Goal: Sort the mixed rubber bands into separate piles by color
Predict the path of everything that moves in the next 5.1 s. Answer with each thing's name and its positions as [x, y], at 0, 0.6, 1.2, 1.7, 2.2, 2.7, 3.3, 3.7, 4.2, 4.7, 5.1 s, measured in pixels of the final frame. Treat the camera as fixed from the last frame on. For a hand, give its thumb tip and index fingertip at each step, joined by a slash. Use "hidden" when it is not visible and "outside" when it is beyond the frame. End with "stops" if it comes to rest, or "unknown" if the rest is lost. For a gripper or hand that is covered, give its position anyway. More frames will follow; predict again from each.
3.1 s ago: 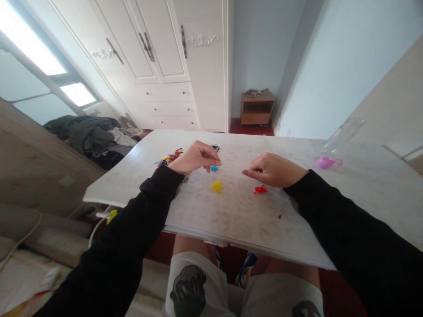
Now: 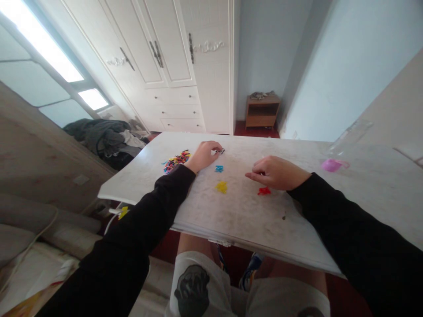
left hand: [216, 154]/[222, 152] [216, 157]/[222, 156] [197, 155]/[198, 156] [193, 144]/[193, 147] [188, 158]/[186, 161] [184, 164]/[185, 166] [176, 161]/[178, 162] [172, 159]/[175, 160] [173, 159]/[174, 159] [173, 160]/[181, 162] [176, 163]/[181, 164]
right hand: [246, 175]/[264, 183] [246, 175]/[264, 183] [246, 175]/[264, 183] [247, 172]/[266, 179] [270, 142]/[277, 159] [272, 140]/[277, 158] [270, 142]/[275, 160] [268, 142]/[274, 161] [267, 143]/[274, 161] stops

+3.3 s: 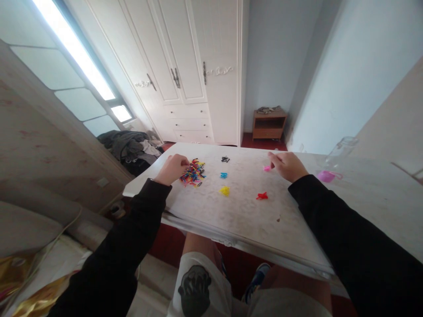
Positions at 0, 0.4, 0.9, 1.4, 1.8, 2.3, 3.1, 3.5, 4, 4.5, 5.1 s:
pink rubber band: hidden hidden hidden hidden hidden hidden hidden [219, 162] [247, 161] [247, 164] [249, 167]
left hand: [187, 167]/[189, 168] [185, 165]/[186, 166] [185, 165]/[186, 165] [185, 166]/[192, 169] [187, 168]/[192, 169] [188, 169]/[192, 169] [189, 170]/[192, 170] [219, 163]/[220, 163] [246, 161]/[246, 161] [243, 163]/[247, 163] [235, 162]/[237, 162]
right hand: [267, 153]/[273, 169] [266, 153]/[272, 170] [265, 154]/[272, 170] [265, 156]/[273, 171] [265, 157]/[273, 171] [264, 157]/[273, 172] [264, 159]/[272, 172] [262, 158]/[267, 167] [256, 164]/[257, 166] [249, 171]/[242, 166] [251, 167]/[249, 170]

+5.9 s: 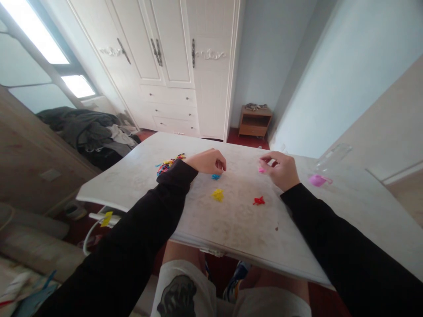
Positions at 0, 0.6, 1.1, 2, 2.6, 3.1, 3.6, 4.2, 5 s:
left hand: [219, 172]/[225, 174] [223, 171]/[226, 173] [224, 172]/[227, 173] [183, 154]/[188, 150] unknown

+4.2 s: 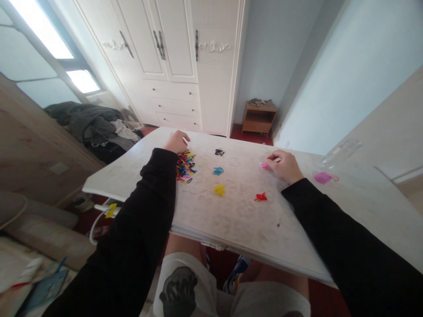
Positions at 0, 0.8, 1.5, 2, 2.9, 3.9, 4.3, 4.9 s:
black rubber band: hidden hidden [241, 155] [247, 162] [219, 149] hidden hidden hidden
red rubber band: hidden hidden hidden [249, 165] [251, 161] [255, 179] [258, 194] [256, 198]
left hand: [185, 150]/[190, 145] [187, 150]/[194, 144] [239, 154]/[240, 139] [245, 162]/[246, 146] [217, 149]/[218, 143] [219, 150]/[221, 147] stops
right hand: [267, 160]/[267, 163] [265, 161]/[267, 163] [259, 159]/[259, 162] [246, 165]/[246, 165] [254, 164]/[255, 169] [259, 181]/[262, 184] [264, 193]/[267, 194] [263, 193]/[261, 193]

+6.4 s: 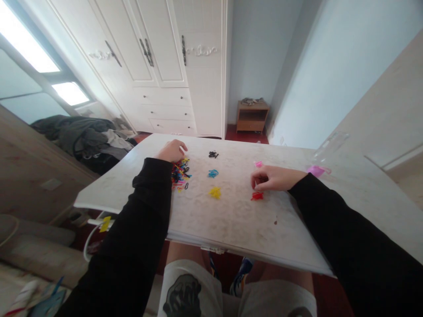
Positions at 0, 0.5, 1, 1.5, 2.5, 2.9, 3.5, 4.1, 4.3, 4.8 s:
black rubber band: hidden hidden hidden hidden [221, 165] [226, 168] [226, 170] [231, 167] [235, 164] [235, 165]
orange-yellow rubber band: hidden hidden hidden hidden [224, 165] [228, 167] [225, 170] [225, 172] [222, 181] [219, 190]
left hand: [181, 159]/[187, 154] [179, 157]/[188, 152] [179, 159]/[187, 153] [181, 156]/[190, 148] [225, 166]/[223, 156] [228, 171]/[228, 161] [229, 172]/[228, 162] [225, 174]/[222, 168] [222, 183]/[220, 178] [220, 191]/[223, 188]
right hand: [256, 191]/[256, 191] [255, 191]/[256, 191] [255, 192]/[255, 191] [254, 192]/[255, 191] [246, 177]/[246, 178] [238, 186]/[227, 175] [236, 188]/[223, 174] [241, 174]/[232, 171] [244, 170]/[236, 168] [244, 171]/[237, 169]

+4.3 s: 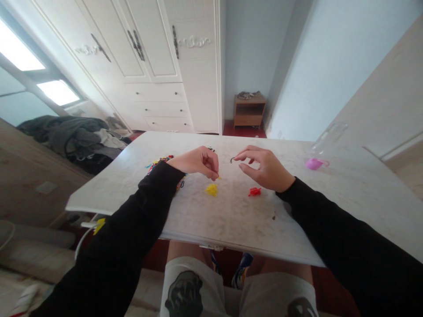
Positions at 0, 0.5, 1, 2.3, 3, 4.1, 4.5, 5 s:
black rubber band: [232, 159] [232, 161] [228, 162] [207, 149] hidden hidden hidden hidden
orange-yellow rubber band: [218, 178] [216, 187] hidden hidden hidden hidden hidden hidden
black rubber band: hidden hidden hidden hidden hidden [186, 151] [219, 151] [222, 154]
left hand: [219, 180]/[216, 174] [217, 188]/[220, 185] [226, 169]/[227, 163] [206, 147]/[205, 146] [182, 158]/[187, 154] [190, 148]/[189, 142] [219, 150]/[213, 145] [223, 156]/[218, 149]
right hand: [241, 166]/[233, 164] [241, 166]/[233, 165] [237, 171]/[229, 167] [238, 171]/[229, 164] [238, 171]/[229, 165] [239, 170]/[231, 166] [237, 171]/[229, 165] [234, 176]/[222, 164]

